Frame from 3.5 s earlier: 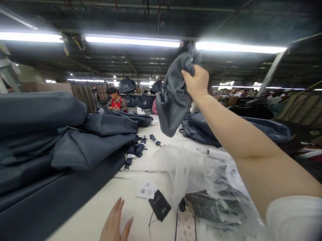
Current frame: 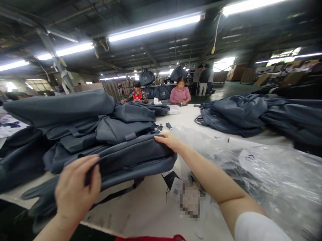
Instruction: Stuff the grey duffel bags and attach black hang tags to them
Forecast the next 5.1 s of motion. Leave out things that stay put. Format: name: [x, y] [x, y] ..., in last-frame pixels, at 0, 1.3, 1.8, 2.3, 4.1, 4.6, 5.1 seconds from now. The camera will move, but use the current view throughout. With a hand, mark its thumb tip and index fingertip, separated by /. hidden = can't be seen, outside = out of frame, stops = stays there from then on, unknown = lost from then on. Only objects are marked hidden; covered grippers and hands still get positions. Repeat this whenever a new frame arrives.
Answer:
grey duffel bag: [116, 167] [113, 166] [123, 159] [113, 163] hidden hidden hidden
folded grey shoulder strap: hidden hidden hidden hidden [179, 141] [177, 140] [142, 158]
left hand: [104, 169]/[110, 154] [126, 158]/[126, 159] [39, 205]/[39, 201] [47, 181]/[42, 177] unknown
right hand: [154, 138]/[155, 141] [147, 129]/[148, 131] unknown

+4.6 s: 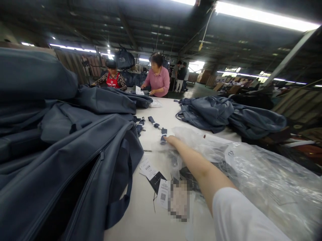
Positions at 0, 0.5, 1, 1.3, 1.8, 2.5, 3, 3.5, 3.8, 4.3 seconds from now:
grey duffel bag: hidden hidden [83, 197] [83, 211] [80, 205] [47, 238] [65, 226] [72, 214] [71, 219] [74, 218]
folded grey shoulder strap: [164, 137] [129, 168] hidden outside outside hidden hidden outside hidden hidden

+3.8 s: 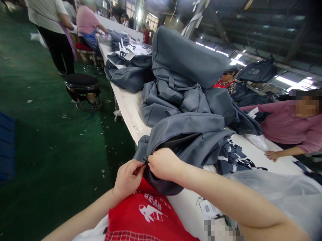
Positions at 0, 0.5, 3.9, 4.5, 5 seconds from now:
grey duffel bag: [181, 147] [183, 148] [176, 142] stops
crumpled white paper wad: hidden hidden outside [203, 200] [224, 206]
crumpled white paper wad: hidden hidden [247, 234] [173, 178] [161, 197]
left hand: [143, 166]/[144, 168] [146, 163]/[144, 164] [204, 232]/[214, 204] [176, 175]/[182, 174] [164, 198]/[166, 200]
right hand: [149, 163]/[153, 164] [156, 170]/[158, 165] outside [212, 214]/[208, 199] [220, 203]/[223, 209]

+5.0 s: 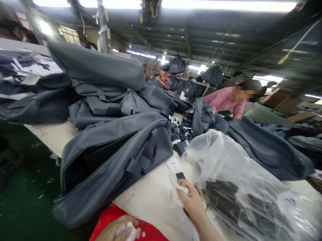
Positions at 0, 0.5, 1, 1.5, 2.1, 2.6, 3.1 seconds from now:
grey duffel bag: [113, 164] [113, 164] [117, 169] [115, 186] [114, 173] [122, 177] [117, 177]
crumpled white paper wad: [181, 188] [140, 132] [128, 180] hidden hidden hidden hidden
crumpled white paper wad: [128, 232] [36, 185] [87, 142] [88, 158] [96, 147] hidden hidden
left hand: [129, 231]/[137, 227] [73, 166]/[73, 149] [94, 139]/[95, 133] [101, 151]/[103, 139] [107, 145]/[103, 128] [145, 141]/[146, 138] [142, 134]/[144, 135]
right hand: [178, 188]/[182, 191] [149, 141]/[139, 130] [135, 180]/[135, 181] unknown

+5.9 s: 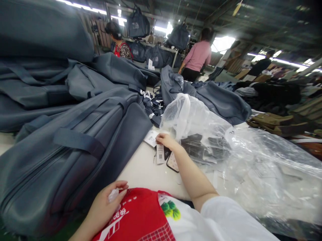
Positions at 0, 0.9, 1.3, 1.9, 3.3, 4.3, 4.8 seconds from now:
crumpled white paper wad: [114, 195] [138, 160] [134, 164] hidden hidden hidden hidden
black hang tag with white label: [162, 153] [150, 164] [146, 165] [140, 158] [142, 172] [137, 185] [133, 189]
left hand: [125, 188]/[127, 185] [144, 157]/[146, 154] [137, 162]/[140, 160] [133, 164]/[136, 154] [137, 160]/[139, 170] [143, 173]/[144, 175] [143, 171]/[144, 163]
right hand: [156, 138]/[156, 140] [149, 139]/[151, 142] [150, 141]/[151, 142] [148, 156]/[146, 147] [143, 173]/[143, 154] [150, 142]/[150, 149] [147, 145]/[148, 150]

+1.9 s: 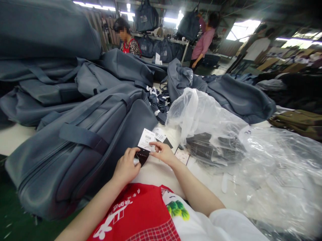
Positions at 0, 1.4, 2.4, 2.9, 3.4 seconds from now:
black hang tag with white label: [143, 155] [143, 170] [137, 182] [132, 187] [127, 179]
left hand: [136, 161]/[139, 151] [138, 158]/[141, 168] [144, 171]/[146, 173] [143, 169]/[145, 161] [131, 168]/[128, 145]
right hand: [151, 154]/[149, 145] [144, 170]/[146, 152] [152, 140]/[152, 147] [146, 144]/[148, 149] [137, 156]/[137, 154]

